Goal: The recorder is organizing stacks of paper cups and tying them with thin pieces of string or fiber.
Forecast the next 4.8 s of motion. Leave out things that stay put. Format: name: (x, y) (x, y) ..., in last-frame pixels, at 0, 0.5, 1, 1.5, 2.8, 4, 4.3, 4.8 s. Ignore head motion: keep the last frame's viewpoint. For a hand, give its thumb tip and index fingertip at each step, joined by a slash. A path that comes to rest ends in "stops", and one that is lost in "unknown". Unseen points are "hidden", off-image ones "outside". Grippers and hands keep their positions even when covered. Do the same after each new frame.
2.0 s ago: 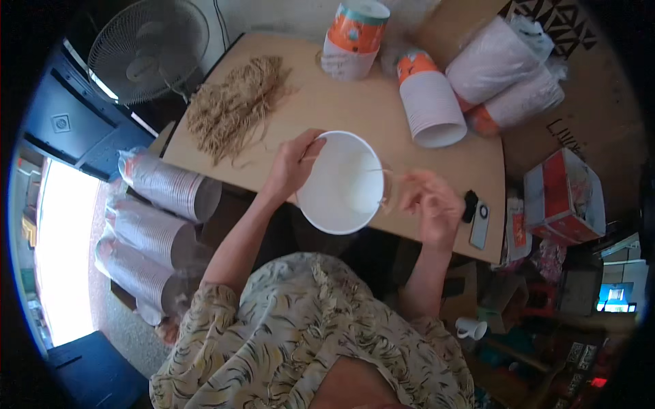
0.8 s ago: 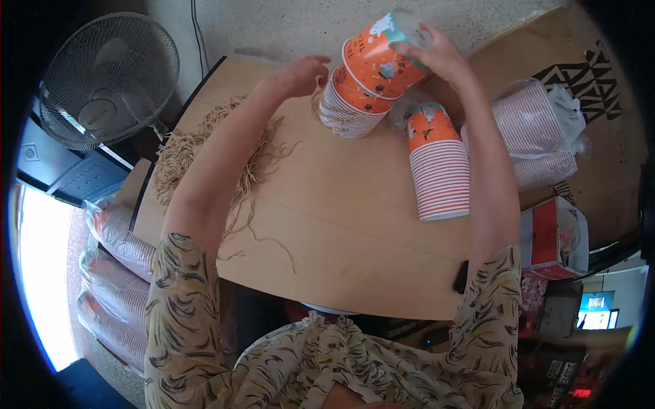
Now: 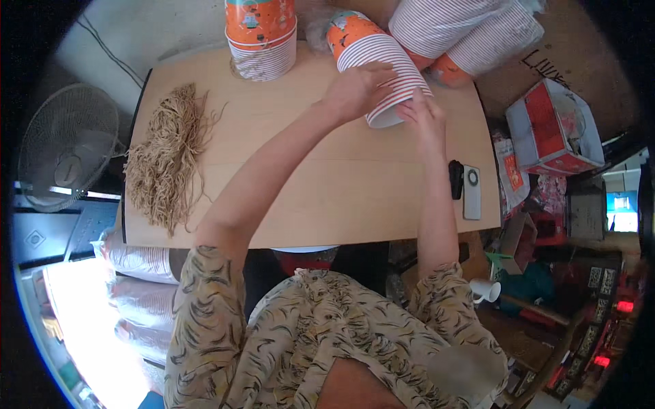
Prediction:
orange printed paper cup: (260, 16) (260, 16) (291, 7) hidden hidden hidden hidden hidden
orange printed paper cup: (394, 112) (408, 113) (410, 199) (342, 171) (290, 171) stops
thin tan string: hidden hidden hidden hidden hidden (321, 263) (312, 258) (403, 279)
stack of nested orange paper cups: (375, 63) (375, 59) (385, 73) stops
left hand: (390, 89)/(393, 74) (401, 102)/(405, 85) outside (249, 35)/(245, 15) (289, 249)/(290, 248) (312, 271)/(314, 264) (293, 245)/(293, 224) (231, 179)/(221, 155)
right hand: (414, 90)/(406, 97) (416, 108)/(410, 105) (435, 229)/(432, 221) (342, 207)/(342, 198) (295, 243)/(290, 236) (328, 268)/(328, 268) (332, 256)/(331, 255) (458, 278)/(457, 278)

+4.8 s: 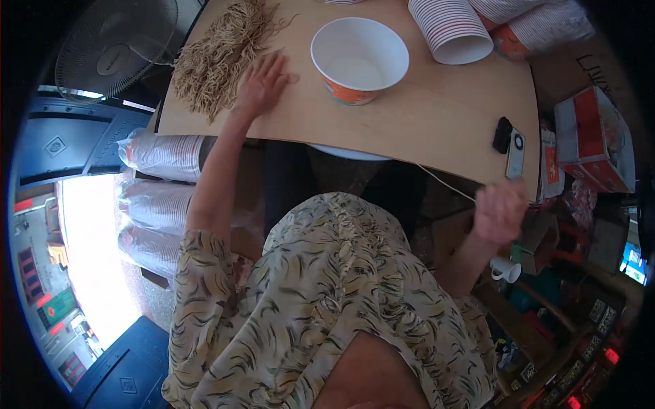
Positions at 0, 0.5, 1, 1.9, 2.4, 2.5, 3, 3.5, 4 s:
orange printed paper cup: (359, 59) (367, 64) (376, 101) (371, 95) (370, 96) (368, 96) (358, 96) (348, 80) (353, 83)
thin tan string: (452, 188) (462, 191) (404, 108) (403, 103) (400, 105) (397, 104) (388, 107) (364, 95) (367, 101)
left hand: (288, 79)/(285, 56) (327, 71)/(329, 62) (338, 85)/(352, 80) (335, 80)/(347, 77) (342, 74)/(349, 78) (341, 77)/(347, 79) (345, 91)/(347, 76) (352, 95)/(352, 76) (357, 105)/(365, 84)
right hand: (507, 196)/(505, 199) (476, 152)/(475, 149) (402, 103)/(407, 101) (408, 89)/(408, 87) (406, 92)/(406, 90) (406, 92)/(407, 90) (400, 102)/(399, 101) (369, 105)/(370, 105) (370, 108)/(371, 109)

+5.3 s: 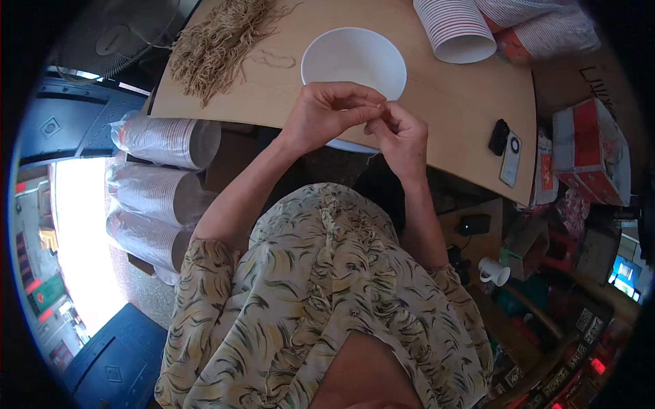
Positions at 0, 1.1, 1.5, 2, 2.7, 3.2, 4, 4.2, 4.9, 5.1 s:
orange printed paper cup: (353, 67) (328, 69) (334, 66) (339, 68) (354, 69) (361, 66) (360, 57) stops
thin tan string: (382, 109) (306, 77) (311, 61) (319, 61) (354, 59) (406, 87) (418, 103) (427, 98) (444, 114) (443, 116)
left hand: (371, 112)/(379, 99) (321, 48)/(325, 36) (320, 47)/(324, 33) (322, 46)/(328, 37) (329, 51)/(330, 48) (325, 38)/(337, 27) (389, 44)/(396, 28) (441, 85)/(436, 99) (441, 97)/(431, 101) (436, 95)/(427, 100)
right hand: (370, 115)/(367, 110) (307, 79)/(307, 71) (315, 62)/(317, 54) (322, 63)/(325, 54) (358, 62)/(360, 56) (410, 86)/(404, 84) (440, 110)/(433, 105) (444, 101)/(438, 93) (457, 117)/(447, 115) (459, 115)/(446, 114)

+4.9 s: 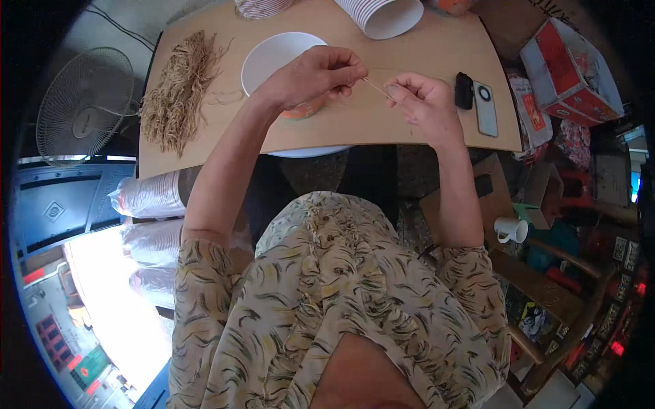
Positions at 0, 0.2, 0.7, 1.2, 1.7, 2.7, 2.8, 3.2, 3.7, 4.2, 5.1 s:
thin tan string: (378, 88) (377, 90) (378, 83) (380, 82) (379, 81) (372, 86) (371, 83) (362, 83) (344, 79) (351, 85) (357, 86)
left hand: (364, 73)/(361, 81) (361, 73)/(357, 82) (363, 75)/(365, 82) (366, 83)/(368, 85) (362, 79)/(364, 85) (360, 91)/(363, 86) (359, 88)/(361, 81) (352, 87)/(352, 75) (337, 77)/(340, 76) (341, 79)/(345, 76) (350, 92)/(349, 84)
right hand: (392, 85)/(384, 88) (392, 82)/(381, 87) (391, 87)/(389, 87) (397, 83)/(383, 85) (391, 85)/(387, 84) (378, 75)/(374, 77) (375, 76)/(373, 80) (366, 79)/(368, 84) (366, 75)/(361, 68) (356, 88)/(357, 81) (363, 84)/(360, 87)

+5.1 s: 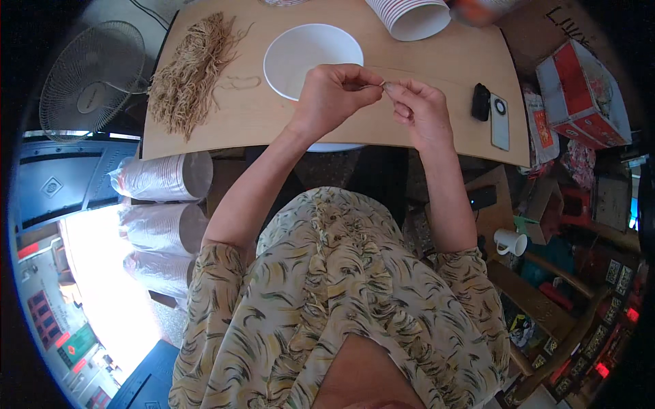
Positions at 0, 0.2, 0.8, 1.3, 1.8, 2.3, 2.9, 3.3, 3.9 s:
thin tan string: (384, 86) (385, 87) (382, 95) (382, 96) (381, 90) (386, 88) (406, 96) (419, 105) (419, 85)
left hand: (377, 91)/(376, 83) (376, 88)/(376, 84) (374, 89)/(376, 84) (374, 93)/(375, 87) (373, 93)/(374, 88) (369, 87)/(376, 75) (394, 104)/(398, 94) (367, 104)/(367, 98) (295, 106)/(300, 54)
right hand: (391, 85)/(386, 87) (398, 85)/(388, 88) (386, 88)/(379, 84) (384, 92)/(381, 93) (389, 87)/(383, 87) (395, 81)/(390, 86) (420, 89)/(416, 85) (461, 115)/(455, 114) (507, 109)/(496, 103)

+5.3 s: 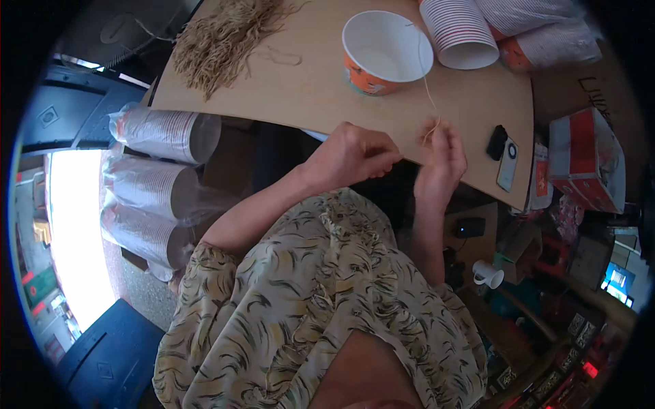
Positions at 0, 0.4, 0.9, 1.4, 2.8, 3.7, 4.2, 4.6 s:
orange printed paper cup: (386, 53) (386, 53) (386, 53) (386, 53) (402, 33) (397, 52) stops
thin tan string: (430, 95) (417, 81) (411, 87) (409, 88) (409, 65) (415, 58) (414, 59) (409, 53)
left hand: (396, 161)/(394, 162) (368, 162)/(369, 155) (336, 150)/(339, 120) (379, 155)/(378, 137) (375, 57)/(380, 50) (370, 60)/(368, 54) (372, 64)/(372, 58) (380, 85)/(378, 83)
right hand: (445, 131)/(440, 120) (386, 164)/(386, 159) (399, 148)/(397, 146) (396, 143)/(398, 138) (408, 91)/(415, 90) (395, 84)/(402, 79) (389, 83)/(397, 81) (383, 93)/(391, 91)

